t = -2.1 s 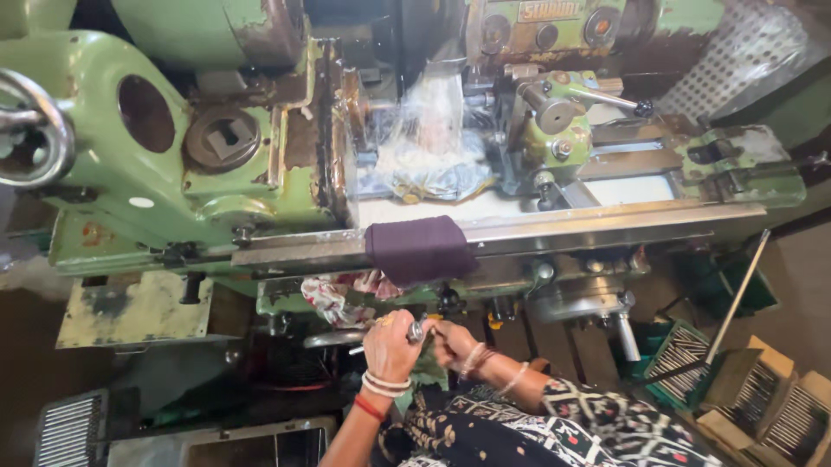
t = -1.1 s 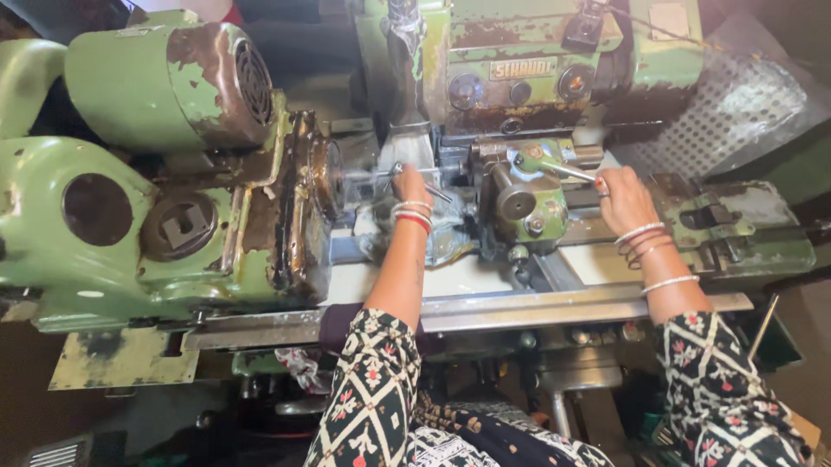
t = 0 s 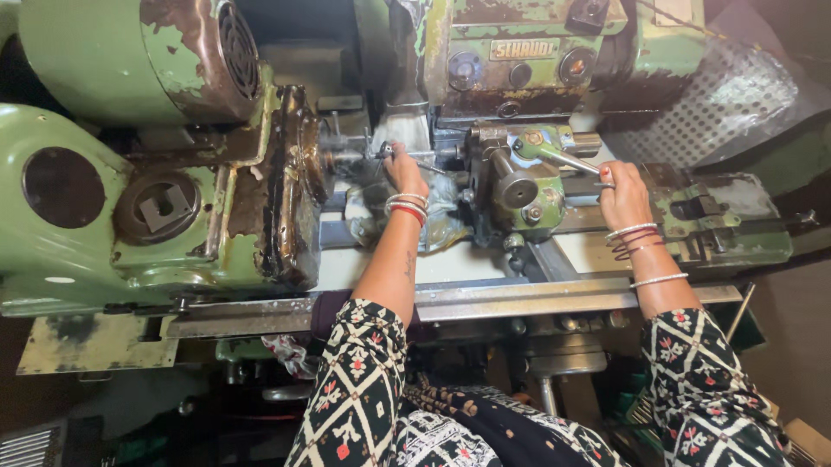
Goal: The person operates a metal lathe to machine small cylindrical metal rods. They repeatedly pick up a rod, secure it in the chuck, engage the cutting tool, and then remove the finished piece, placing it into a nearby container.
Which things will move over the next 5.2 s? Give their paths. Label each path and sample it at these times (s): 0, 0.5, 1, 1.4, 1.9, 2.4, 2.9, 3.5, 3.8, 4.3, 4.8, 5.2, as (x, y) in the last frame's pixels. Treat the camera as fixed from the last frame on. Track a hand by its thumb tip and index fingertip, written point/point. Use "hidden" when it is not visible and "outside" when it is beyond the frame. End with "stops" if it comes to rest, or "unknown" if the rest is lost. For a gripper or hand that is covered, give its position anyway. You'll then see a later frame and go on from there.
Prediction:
slim steel rod: (431, 170) (429, 168) (427, 167) (429, 165) (418, 162) (409, 165) (409, 157) (406, 159) (410, 158) (422, 154) hidden hidden
slim steel rod: (422, 153) hidden hidden hidden hidden (416, 180) (413, 173) (415, 172) (412, 184) (409, 171) (248, 387) (242, 437)
steel ring clamp with screw: (387, 149) (387, 149) (385, 148) (387, 146) (377, 154) (373, 159) (369, 159) (364, 161) (364, 159) hidden hidden hidden
steel ring clamp with screw: hidden hidden hidden hidden hidden hidden hidden hidden hidden hidden (275, 373) (296, 398)
left hand: (391, 135)/(400, 139) (391, 135)/(399, 141) (392, 135)/(397, 140) (397, 131)/(403, 135) (381, 133)/(394, 134) (370, 141)/(384, 141) (368, 138)/(384, 140) (365, 140)/(380, 142) (399, 143)/(397, 149) (423, 184)/(394, 161) (271, 375)/(247, 378) (299, 407)/(272, 401)
right hand: (608, 175)/(603, 170) (610, 171)/(606, 170) (610, 172)/(606, 170) (610, 174)/(608, 174) (607, 182)/(606, 180) (617, 167)/(612, 167) (598, 190)/(602, 191) (609, 188)/(602, 171) (772, 221)/(768, 208) (640, 308)/(645, 304) (400, 357)/(400, 356) (313, 378)/(318, 387)

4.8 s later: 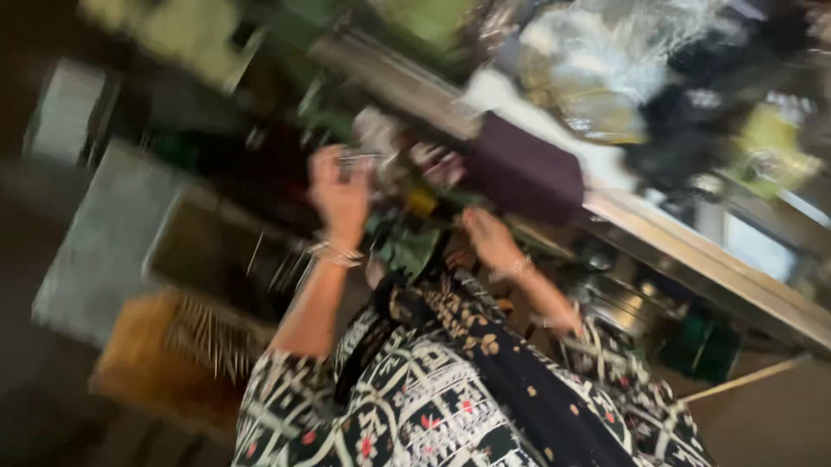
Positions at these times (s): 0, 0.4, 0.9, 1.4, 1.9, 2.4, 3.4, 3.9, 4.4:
slim steel rod: (348, 158) (319, 196) (289, 236) (264, 269) hidden hidden hidden hidden hidden
slim steel rod: hidden hidden hidden hidden hidden (205, 275) (346, 227) (361, 205) (323, 199)
steel ring clamp with screw: (367, 161) (372, 196) (348, 206) (418, 168) (433, 161) (389, 170) (362, 171) (374, 191) (409, 226)
left hand: (363, 159)/(341, 148) (373, 205)/(353, 185) (342, 210)/(342, 215) (255, 287)/(251, 283) (169, 349)/(168, 346) (160, 243)/(178, 243) (355, 190)/(352, 166) (380, 203)/(366, 181) (420, 217)/(399, 218)
right hand: (471, 219)/(469, 217) (392, 187)/(393, 198) (372, 189)/(374, 192) (428, 172)/(433, 175) (444, 160)/(445, 166) (404, 173)/(401, 185) (391, 173)/(387, 188) (395, 180)/(396, 207) (418, 211)/(430, 244)

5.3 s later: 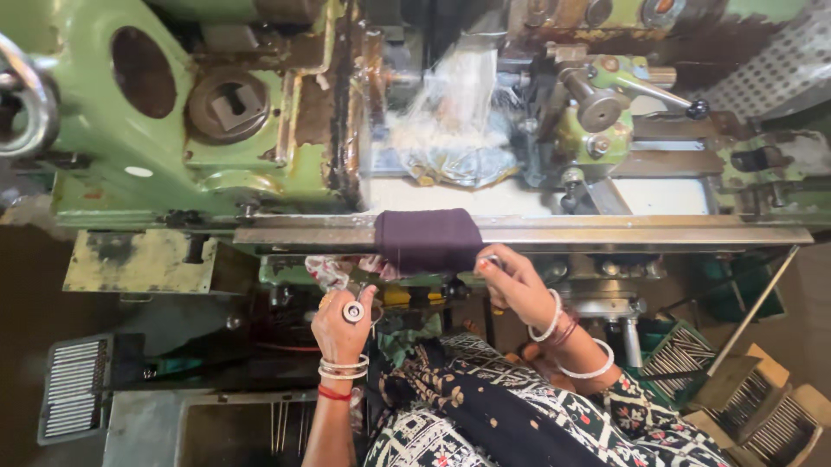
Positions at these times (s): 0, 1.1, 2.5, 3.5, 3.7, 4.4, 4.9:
lever with black ball knob: (656, 92) (656, 92) (640, 91) (640, 91) (633, 102) (639, 90) (643, 90)
slim steel rod: hidden (480, 67) hidden hidden hidden (469, 112) (470, 109)
slim steel rod: (360, 296) (425, 242) (479, 99) (479, 98) (469, 83) stops
steel ring clamp with screw: (353, 311) (414, 263) (439, 75) (438, 74) (430, 75) (427, 89) (428, 84)
left hand: (371, 289)/(349, 311) (441, 234)/(413, 251) (444, 61)/(448, 74) (443, 58)/(446, 68) (434, 50)/(437, 57) (429, 62)/(435, 67) (427, 60)/(437, 73)
right hand: (485, 266)/(480, 273) (617, 199)/(611, 203) (676, 99)/(682, 104) (678, 104)/(679, 101) (663, 123)/(667, 129) (682, 107)/(680, 102) (682, 104)/(684, 103)

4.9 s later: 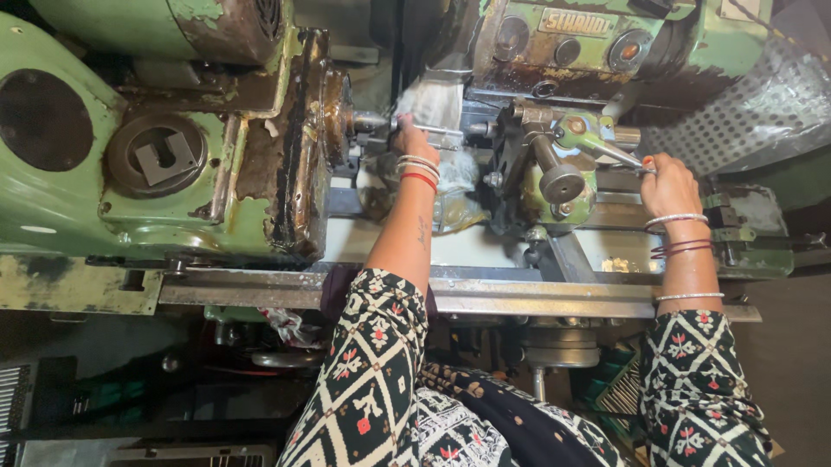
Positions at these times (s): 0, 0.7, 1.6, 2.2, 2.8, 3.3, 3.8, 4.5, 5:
lever with black ball knob: (612, 150) (607, 158) hidden (538, 280) stops
slim steel rod: (437, 151) (438, 147) (345, 196) outside outside (220, 435) (215, 433) (215, 434) (173, 466)
steel ring clamp with screw: hidden hidden hidden (140, 458) (134, 430) (187, 386) (181, 390) (178, 392) (119, 434)
flat U-shaped snap gauge: (165, 158) (165, 158) hidden (242, 184) (230, 372) (236, 412) (248, 438) (264, 428) (297, 355)
left hand: (394, 99)/(406, 111) (390, 100)/(401, 100) (332, 194)/(310, 192) (142, 464)/(148, 455) (132, 450)/(155, 427) (183, 412)/(212, 388) (164, 419)/(196, 400) (171, 415)/(206, 391) (136, 435)/(165, 424)
right hand: (648, 166)/(650, 165) (639, 181)/(644, 181) (697, 354)/(702, 346) (241, 222)/(214, 179) (231, 378)/(213, 378) (226, 432)/(217, 431) (251, 434)/(233, 440) (261, 438)/(250, 437) (278, 386)/(272, 391)

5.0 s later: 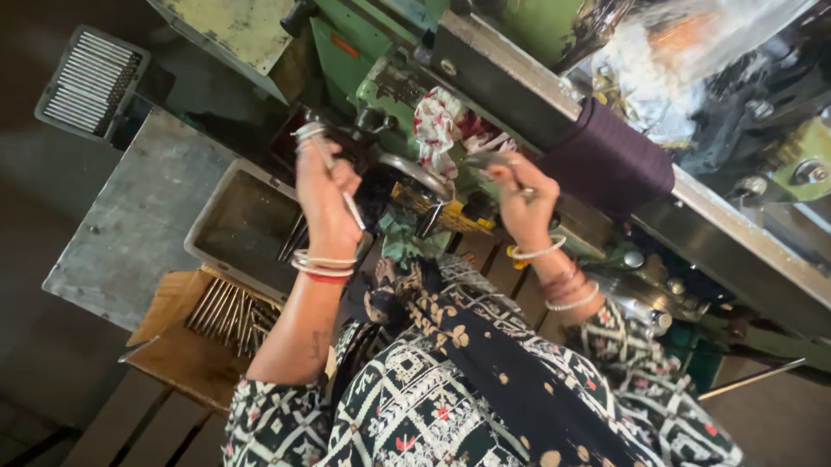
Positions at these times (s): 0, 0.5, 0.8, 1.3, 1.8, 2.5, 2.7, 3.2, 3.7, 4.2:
slim steel rod: (340, 188) (377, 195) (322, 208) (409, 191) (425, 213) (354, 237) (355, 226) (359, 203) (361, 186) (353, 209)
steel ring clamp with screw: (310, 131) (355, 141) (295, 157) (399, 132) (390, 156) (351, 221) (328, 237) (291, 201) (344, 188) (405, 188)
flat U-shaped snap gauge: (486, 160) (434, 181) (572, 90) (411, 185) (437, 189) (440, 269) (448, 276) outside stops
left hand: (322, 141)/(346, 149) (326, 149)/(344, 156) (287, 159)/(308, 169) (390, 149)/(415, 152) (406, 156)/(409, 173) (377, 213)/(376, 249) (315, 215)/(320, 237) (310, 197)/(289, 208) (361, 188)/(343, 173) (409, 193)/(394, 173)
right hand: (482, 170)/(474, 172) (465, 173)/(464, 172) (560, 112)/(558, 101) (437, 185)/(423, 176) (450, 200)/(433, 190) (444, 263)/(415, 247) (468, 269)/(437, 251) outside (397, 185)/(396, 184) (424, 180)/(427, 195)

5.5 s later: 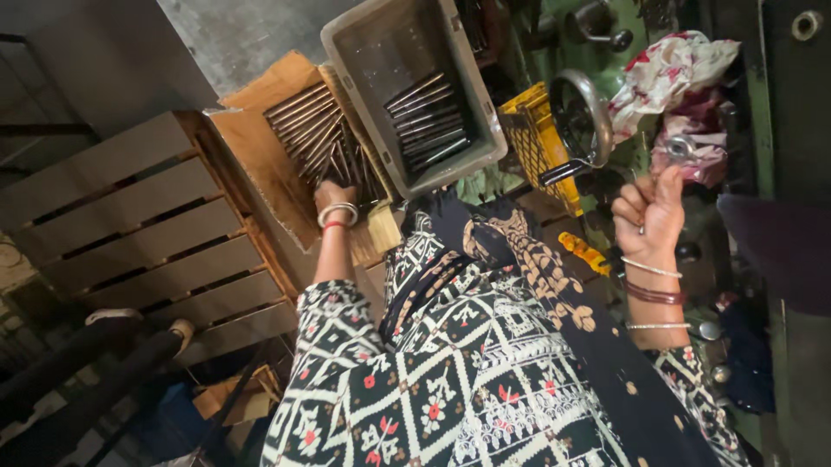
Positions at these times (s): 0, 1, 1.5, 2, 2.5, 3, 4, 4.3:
slim steel rod: hidden (308, 138) (556, 172) (585, 127) (730, 193) outside outside outside
steel ring clamp with screw: (679, 148) (646, 140) (610, 118) (633, 171) (663, 264) outside outside outside
left hand: (350, 184)/(335, 183) (288, 119)/(291, 120) (604, 145)/(628, 104) (653, 194)/(672, 170) (718, 300)/(701, 279) outside outside outside
right hand: (678, 169)/(660, 180) (641, 162)/(636, 168) (613, 144)/(598, 149) (635, 175)/(623, 191) (669, 247)/(632, 261) outside outside outside

